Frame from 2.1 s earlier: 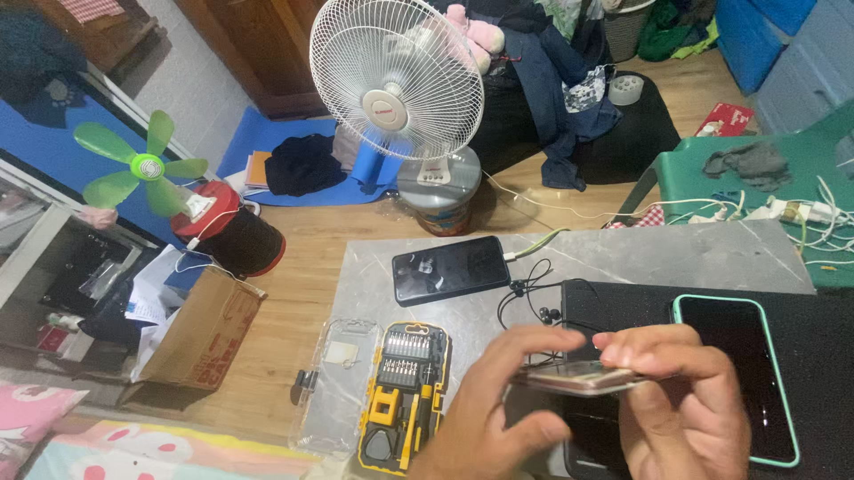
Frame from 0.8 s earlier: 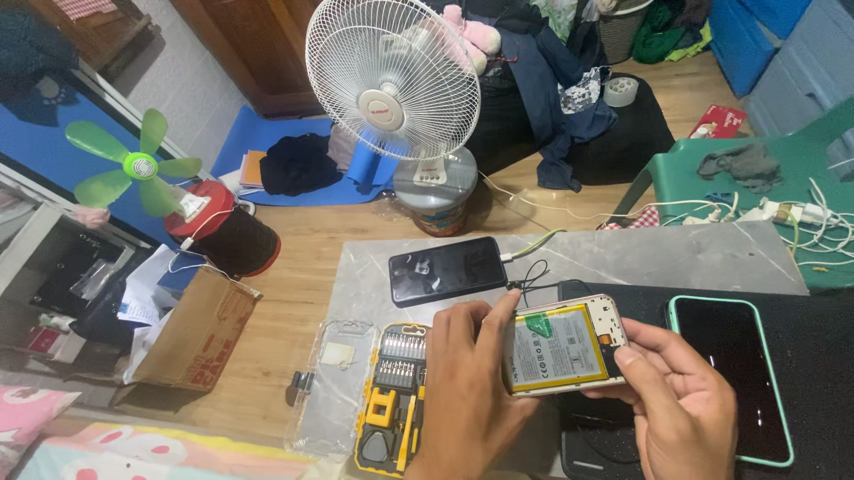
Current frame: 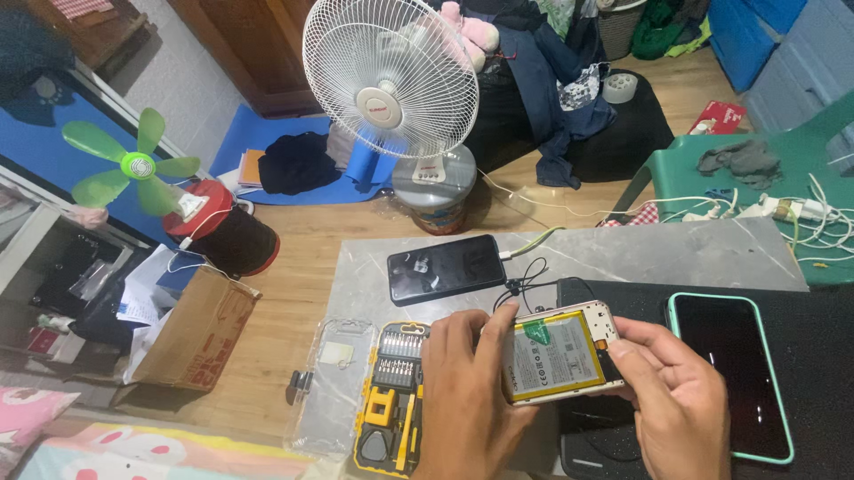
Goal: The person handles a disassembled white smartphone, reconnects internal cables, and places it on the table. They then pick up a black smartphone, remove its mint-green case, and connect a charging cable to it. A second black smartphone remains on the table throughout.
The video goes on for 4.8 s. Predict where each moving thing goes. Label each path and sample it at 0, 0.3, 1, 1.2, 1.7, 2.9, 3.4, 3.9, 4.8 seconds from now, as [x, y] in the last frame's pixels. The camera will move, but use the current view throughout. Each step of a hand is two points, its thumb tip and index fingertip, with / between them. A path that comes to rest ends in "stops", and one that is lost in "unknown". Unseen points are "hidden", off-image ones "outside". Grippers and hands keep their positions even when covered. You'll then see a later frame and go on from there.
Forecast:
disassembled white smartphone: [547, 355] [558, 365] [553, 365] [554, 365] [555, 365] [560, 424] [555, 431] [554, 430] [556, 408]
left hand: [532, 402]/[511, 303] [541, 409]/[522, 313] [540, 412]/[514, 314] [541, 407]/[513, 314] [575, 430]/[520, 315] [542, 346]/[545, 354] [530, 352]/[536, 367] [526, 356]/[532, 371] [531, 353]/[531, 360]
right hand: [622, 347]/[604, 326] [630, 342]/[602, 327] [644, 343]/[606, 330] [641, 347]/[603, 330] [620, 347]/[595, 317] [596, 356]/[570, 358] [587, 358]/[565, 368] [580, 364]/[563, 372] [577, 368]/[561, 379]

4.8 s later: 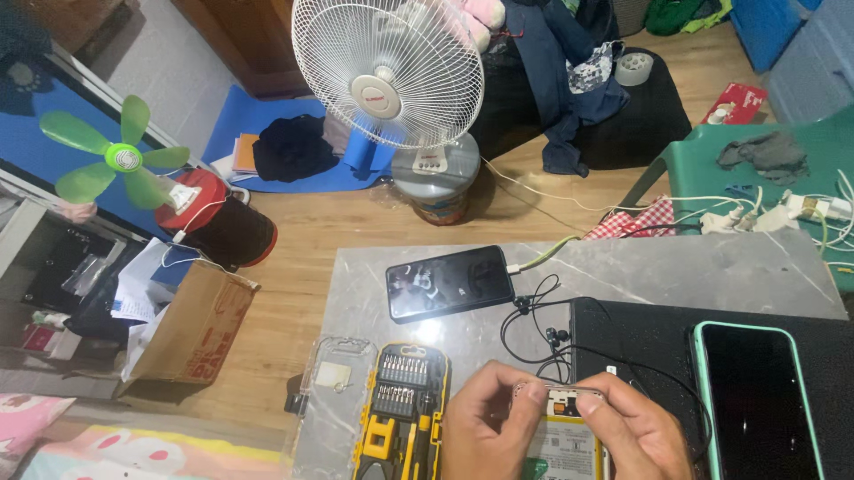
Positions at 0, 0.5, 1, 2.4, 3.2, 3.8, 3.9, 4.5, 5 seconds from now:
disassembled white smartphone: [566, 445] [566, 445] [565, 450] [564, 458] [565, 460] [557, 457] [557, 458] [585, 422] [603, 413]
left hand: [539, 386]/[538, 393] [540, 383]/[541, 395] [551, 393]/[555, 396] [559, 408]/[557, 396] [553, 407]/[550, 404] [527, 407]/[541, 381] [526, 405]/[540, 376] [528, 406]/[589, 388] [558, 416]/[594, 355]
right hand: [588, 397]/[570, 406] [590, 391]/[574, 406] [585, 397]/[572, 411] [611, 399]/[573, 396] [600, 405]/[579, 409] [598, 407]/[569, 386] [587, 404]/[568, 371] [632, 367]/[608, 341] [610, 353]/[599, 297]

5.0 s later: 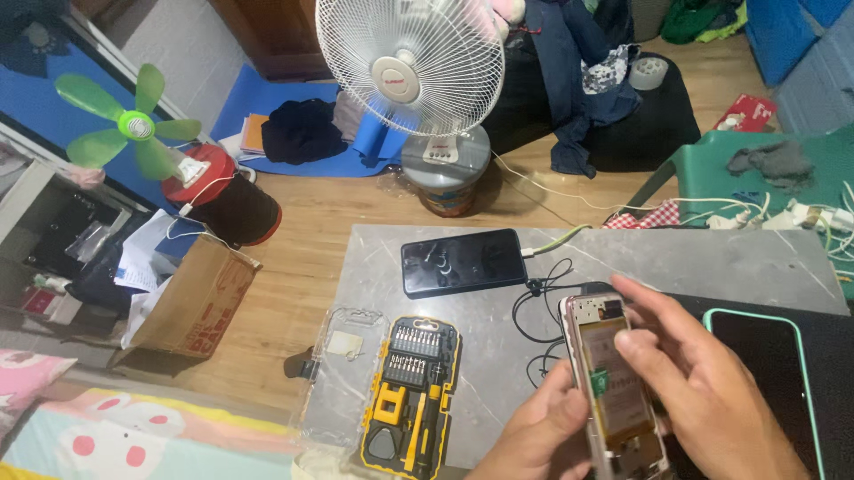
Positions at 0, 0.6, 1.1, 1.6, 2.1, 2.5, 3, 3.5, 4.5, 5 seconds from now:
disassembled white smartphone: [614, 391] [597, 355] [605, 359] [613, 372] [618, 380] [601, 366] [569, 344] [575, 352] [571, 354] [560, 349]
left hand: [576, 387]/[607, 337] [593, 390]/[586, 310] [588, 390]/[588, 307] [594, 406]/[580, 296] [569, 419]/[591, 313] [517, 366]/[558, 307] [483, 300]/[544, 300] [519, 306]/[526, 279] [523, 313]/[520, 281] [481, 299]/[534, 297]
right hand: [623, 336]/[613, 284] [622, 394]/[613, 324] [629, 411]/[615, 333] [620, 418]/[594, 331] [624, 414]/[593, 331] [634, 429]/[613, 312] [661, 419]/[623, 355] [655, 444]/[622, 380] [659, 444]/[627, 381] [633, 439]/[623, 363]

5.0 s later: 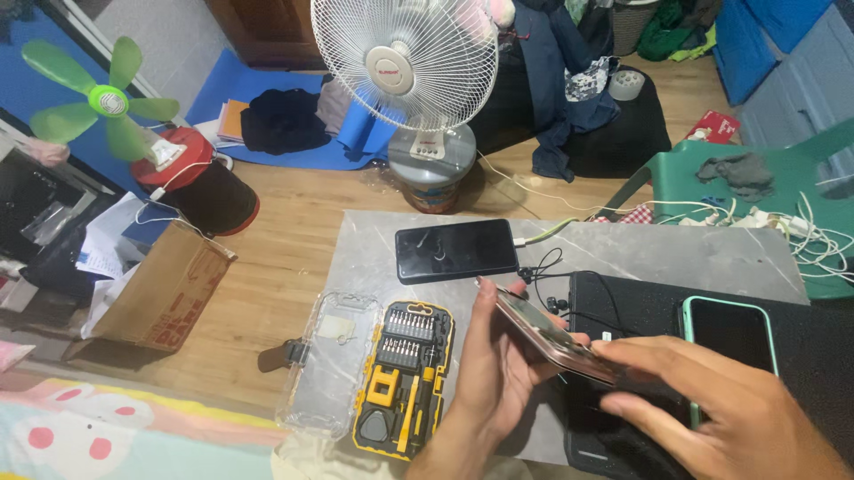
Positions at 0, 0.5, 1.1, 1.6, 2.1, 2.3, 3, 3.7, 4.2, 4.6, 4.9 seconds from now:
disassembled white smartphone: [550, 333] [543, 335] [549, 335] [555, 335] [603, 330] [606, 349] [597, 383] [561, 312] [566, 309] [565, 316] [563, 317]
left hand: [477, 284]/[525, 286] [481, 289]/[552, 299] [472, 294]/[512, 261] [489, 308]/[495, 254] [484, 316]/[532, 298] [489, 316]/[544, 333] [563, 362]/[586, 371] [531, 311]/[546, 309] [563, 361]/[562, 327] [566, 374]/[563, 337] [562, 374]/[556, 334]
right hand: [615, 415]/[607, 346] [601, 391]/[596, 358] [613, 404]/[609, 349] [635, 391]/[626, 337] [702, 332]/[691, 299] [692, 309]/[671, 285] [621, 290]/[594, 296] [602, 365]/[591, 328] [606, 373]/[600, 328] [627, 366]/[601, 336] [622, 371]/[599, 335]

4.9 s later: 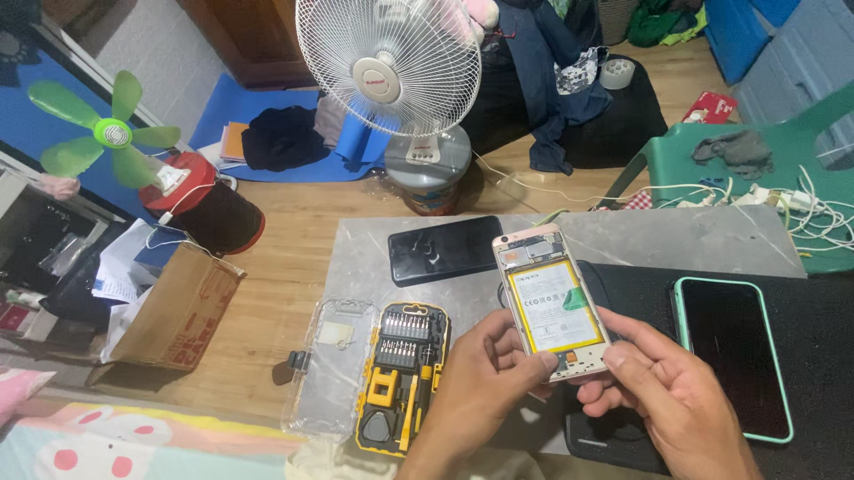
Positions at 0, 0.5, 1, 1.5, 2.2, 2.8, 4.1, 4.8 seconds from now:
disassembled white smartphone: [552, 305] [506, 327] [482, 335] [441, 317] [440, 300] [473, 295] [508, 303] [522, 329]
left hand: [550, 360]/[545, 322] [468, 307]/[506, 297] [436, 315]/[511, 292] [392, 298]/[465, 274] [385, 284]/[455, 268] [424, 275]/[496, 273] [442, 285]/[543, 301] [521, 339]/[527, 315]
right hand: [615, 355]/[593, 321] [564, 383]/[552, 337] [541, 387]/[543, 321] [572, 313]/[578, 292] [543, 379]/[561, 356] [552, 358]/[572, 346] [555, 322]/[569, 305] [542, 335]/[555, 315]

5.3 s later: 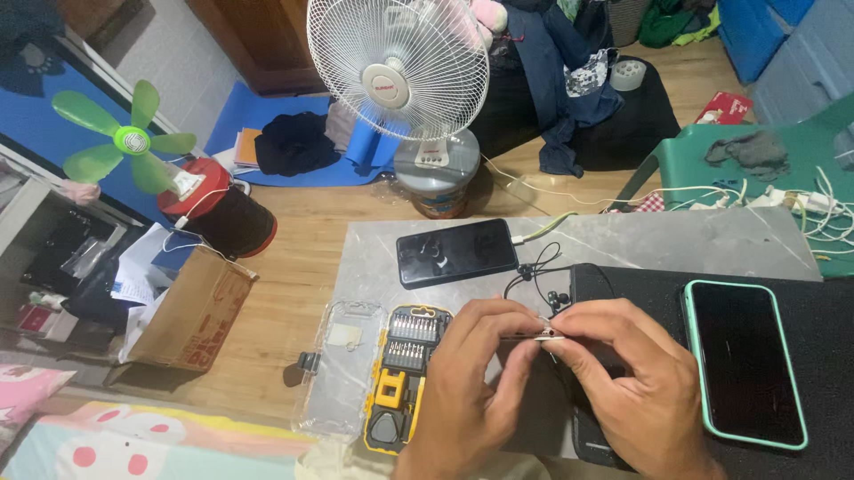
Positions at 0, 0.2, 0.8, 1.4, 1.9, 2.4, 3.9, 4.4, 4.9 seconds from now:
disassembled white smartphone: [531, 336] [533, 340] [529, 338] [533, 337] [535, 338] [537, 337] [470, 300] [495, 333] [504, 337]
left hand: [530, 349]/[529, 328] [533, 349]/[535, 331] [532, 355]/[523, 331] [521, 357]/[520, 333] [525, 357]/[524, 336] [533, 362]/[527, 329] [489, 342]/[459, 280] [517, 368]/[482, 310] [532, 374]/[481, 313]
right hand: [550, 347]/[560, 325] [551, 351]/[561, 329] [556, 353]/[567, 335] [561, 352]/[566, 331] [552, 356]/[550, 337] [556, 350]/[558, 331] [527, 399]/[534, 359] [579, 378]/[585, 343] [600, 366]/[605, 334]

